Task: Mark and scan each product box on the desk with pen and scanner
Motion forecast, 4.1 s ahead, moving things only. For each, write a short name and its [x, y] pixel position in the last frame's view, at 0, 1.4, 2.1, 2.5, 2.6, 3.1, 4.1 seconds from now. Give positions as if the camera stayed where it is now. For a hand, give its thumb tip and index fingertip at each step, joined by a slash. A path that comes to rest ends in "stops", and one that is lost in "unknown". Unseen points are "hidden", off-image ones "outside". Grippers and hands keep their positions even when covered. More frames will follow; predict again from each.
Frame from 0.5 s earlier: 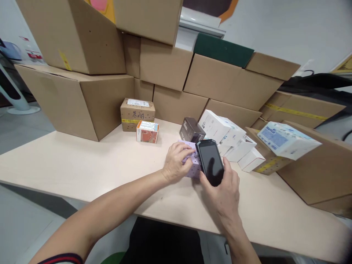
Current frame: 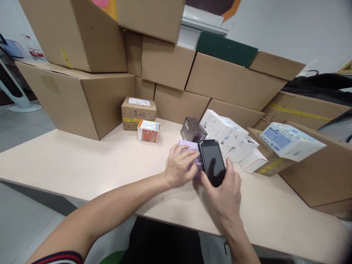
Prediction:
purple dotted box: [192, 156] [192, 155] [200, 161] [194, 157] [194, 158] [191, 162] [184, 131]
black handheld scanner: [213, 162] [214, 162] [271, 197] [279, 204] stops
small orange printed box: [149, 131] [149, 131] [149, 131] [149, 131] [149, 131] [149, 131] [162, 119]
left hand: [195, 163]/[202, 156] [195, 163]/[201, 156] [190, 159]/[193, 141] [186, 147]/[183, 144] [186, 149]/[186, 147] [176, 137]/[177, 136] [159, 120]/[151, 111]
right hand: [202, 172]/[227, 157] [204, 172]/[232, 157] [263, 194]/[291, 196] [237, 174]/[236, 178] [222, 165]/[218, 173] [206, 168]/[204, 159] [191, 149]/[189, 148]

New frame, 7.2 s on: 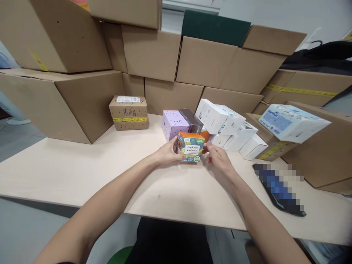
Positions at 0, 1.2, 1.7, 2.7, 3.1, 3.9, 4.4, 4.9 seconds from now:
black handheld scanner: [278, 190] [278, 190] [278, 190] [278, 190] [278, 190] [278, 190] [278, 190] [268, 181]
small orange printed box: [191, 147] [192, 158] [195, 156] [193, 153] stops
black and clear pen: hidden [234, 139] [238, 144] [223, 145] [222, 145] [214, 150] [213, 156] [213, 158]
left hand: [188, 159]/[187, 139] [185, 150]/[186, 143] [197, 168]/[201, 165] [199, 171]/[203, 167] [199, 170]/[203, 166] [193, 165]/[196, 162] [192, 164]/[195, 162] [190, 164]/[194, 163]
right hand: [206, 144]/[200, 150] [233, 137]/[229, 137] [227, 137]/[223, 138] [204, 146]/[202, 152] [202, 146]/[201, 153] [209, 154]/[217, 160] [213, 153]/[219, 159] [257, 183]/[280, 179]

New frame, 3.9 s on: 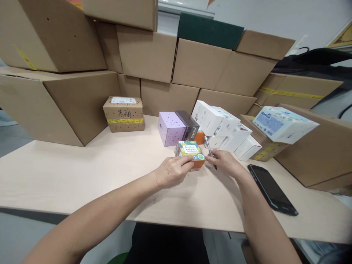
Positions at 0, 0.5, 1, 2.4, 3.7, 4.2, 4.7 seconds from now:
black handheld scanner: [272, 189] [272, 189] [263, 182] [200, 162] [201, 162] [248, 168] [259, 180]
small orange printed box: [190, 154] [190, 154] [189, 153] [179, 151] [180, 151] [187, 155] [189, 155]
left hand: [189, 167]/[192, 164] [188, 166]/[191, 164] [186, 166]/[190, 165] [190, 155]/[201, 161] [190, 155]/[201, 161] [187, 165]/[190, 157] [187, 167]/[180, 137]
right hand: [205, 156]/[213, 162] [209, 155]/[216, 160] [252, 184]/[274, 179] [198, 174]/[215, 153] [197, 174]/[216, 153] [240, 174]/[268, 163] [252, 179]/[272, 175]

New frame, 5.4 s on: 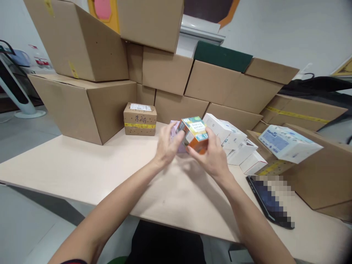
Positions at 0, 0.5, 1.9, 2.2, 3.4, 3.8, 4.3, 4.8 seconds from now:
small orange printed box: [194, 134] [184, 121] stops
black and clear pen: [218, 167] [218, 167] [218, 167] hidden hidden hidden hidden [248, 141]
small dotted cardboard box with yellow tape: [140, 119] [141, 120] [174, 158] [187, 174] [187, 156] [190, 161] [195, 161] [195, 161]
left hand: [181, 135]/[178, 124] [159, 120]/[149, 108] [151, 146]/[146, 139] [160, 158]/[163, 140] [166, 149]/[163, 138] [171, 165]/[173, 145] [175, 176]/[177, 153] [178, 174]/[181, 154]
right hand: [189, 147]/[205, 128] [182, 129]/[193, 118] [210, 155]/[191, 157] [231, 159]/[200, 159] [212, 161]/[205, 161] [205, 166]/[203, 164] unknown

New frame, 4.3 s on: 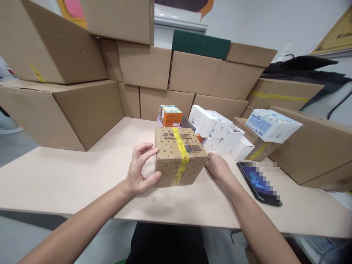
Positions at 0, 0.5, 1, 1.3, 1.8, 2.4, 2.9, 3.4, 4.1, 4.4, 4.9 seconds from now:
black handheld scanner: [259, 183] [259, 183] [259, 183] [259, 183] [259, 183] [259, 183] [253, 176] [246, 178] [229, 153] [222, 150] [217, 154]
black and clear pen: hidden [228, 127] [216, 124] [214, 124] [215, 123] [217, 164] stops
left hand: [159, 173]/[157, 150] [163, 171]/[160, 150] [163, 169]/[161, 150] [162, 169]/[161, 151] [162, 168]/[161, 150] [162, 167]/[160, 149] [154, 176]/[150, 158] [219, 231]/[224, 219] [211, 147]/[226, 141] [202, 142]/[220, 135] [194, 142]/[222, 138]

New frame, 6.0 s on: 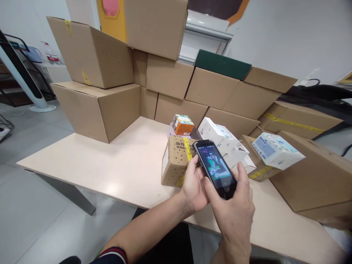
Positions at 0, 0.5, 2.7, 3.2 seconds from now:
black handheld scanner: [215, 169] [254, 184] [259, 202] [259, 202]
small orange printed box: [183, 125] [183, 125] [186, 125] [185, 168]
left hand: [198, 155]/[222, 157] [221, 189]/[224, 173] [187, 137]/[177, 109] [186, 182]/[186, 149]
right hand: [207, 178]/[240, 162] [243, 189]/[284, 188] [197, 173]/[194, 170] [195, 169]/[189, 169]

